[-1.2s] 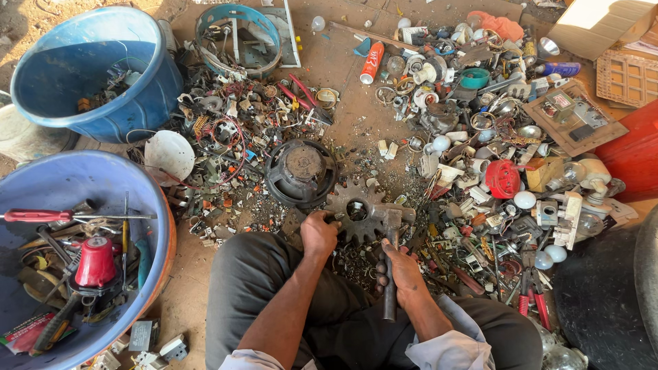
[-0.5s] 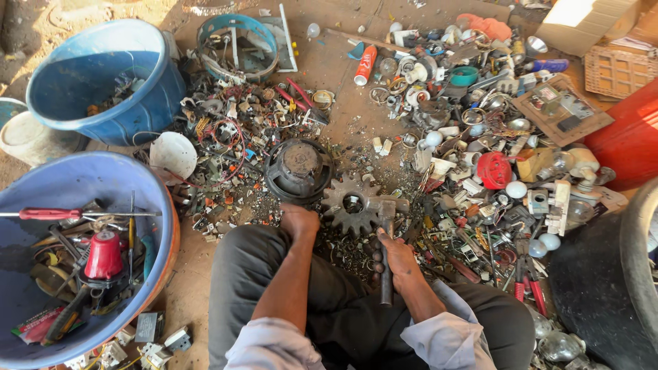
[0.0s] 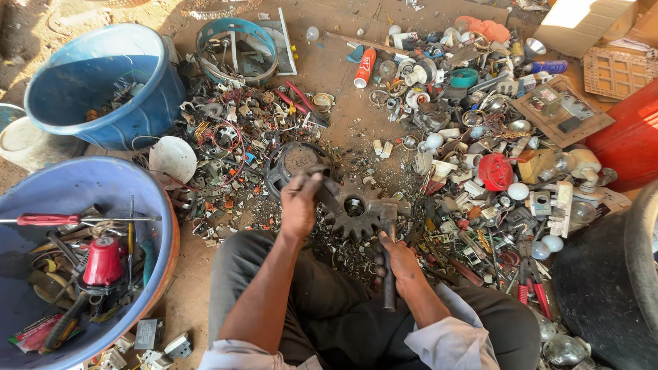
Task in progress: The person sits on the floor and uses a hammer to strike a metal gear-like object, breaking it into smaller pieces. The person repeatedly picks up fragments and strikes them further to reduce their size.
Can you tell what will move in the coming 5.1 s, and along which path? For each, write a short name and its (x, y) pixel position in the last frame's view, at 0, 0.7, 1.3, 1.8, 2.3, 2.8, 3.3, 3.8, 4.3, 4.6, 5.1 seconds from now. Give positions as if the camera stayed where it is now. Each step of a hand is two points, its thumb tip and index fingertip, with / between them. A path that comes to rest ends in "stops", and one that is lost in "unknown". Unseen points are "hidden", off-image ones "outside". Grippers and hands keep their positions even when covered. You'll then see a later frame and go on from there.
metal hammer: (389, 241) (391, 231) (391, 231) (391, 231) (408, 202) (363, 204) (361, 212) (368, 218) (380, 216) (393, 213) (419, 207)
dark metal chisel: (326, 194) (339, 180) (339, 182) (336, 190) (340, 195) hidden hidden hidden hidden (347, 201) (349, 202)
left hand: (313, 180)/(321, 177) (350, 172)/(347, 191) (349, 174)/(348, 193) (351, 182)/(346, 200) (356, 188)/(345, 203) (355, 198)/(360, 197) (351, 191)/(360, 191) (353, 199)/(360, 194) (354, 190)/(359, 188) (359, 199)/(359, 205) (359, 199)/(360, 206)
right hand: (381, 233)/(380, 249) (386, 229)/(386, 243) (385, 229)/(386, 245) (386, 229)/(386, 245) (395, 238)/(403, 227) (367, 233)/(382, 228) (369, 233)/(387, 229) (373, 245)/(388, 244) (383, 245)/(400, 237) (399, 231)/(415, 208) (401, 225)/(412, 211)

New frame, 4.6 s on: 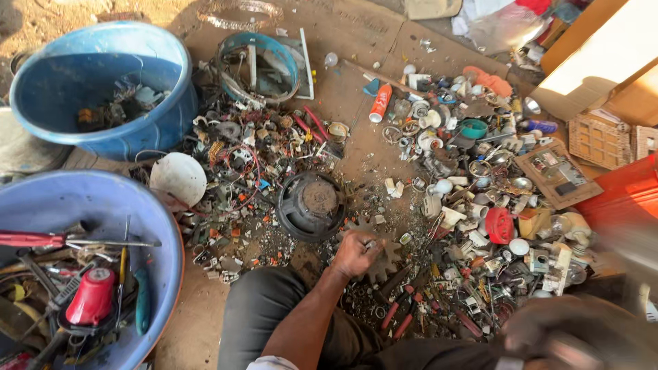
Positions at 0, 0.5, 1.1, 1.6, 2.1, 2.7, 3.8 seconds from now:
metal hammer: (427, 270) (460, 271) (512, 272) (428, 315) (413, 308) (409, 323) (409, 323)
dark metal chisel: (367, 245) (368, 245) (346, 221) (338, 224) (329, 227) (370, 347) outside
small metal scrap part: hidden hidden hidden hidden hidden (393, 331) outside
left hand: (381, 244)/(378, 248) (380, 244)/(378, 249) (355, 215)/(353, 232) (325, 239)/(321, 236) (343, 234)/(344, 232) (383, 323)/(386, 319) (381, 364)/(382, 360)
right hand: (451, 301)/(461, 274) (459, 298)/(463, 280) (488, 306)/(477, 297) (418, 313)/(419, 327) (396, 319)/(400, 315) (407, 364)/(417, 343) outside

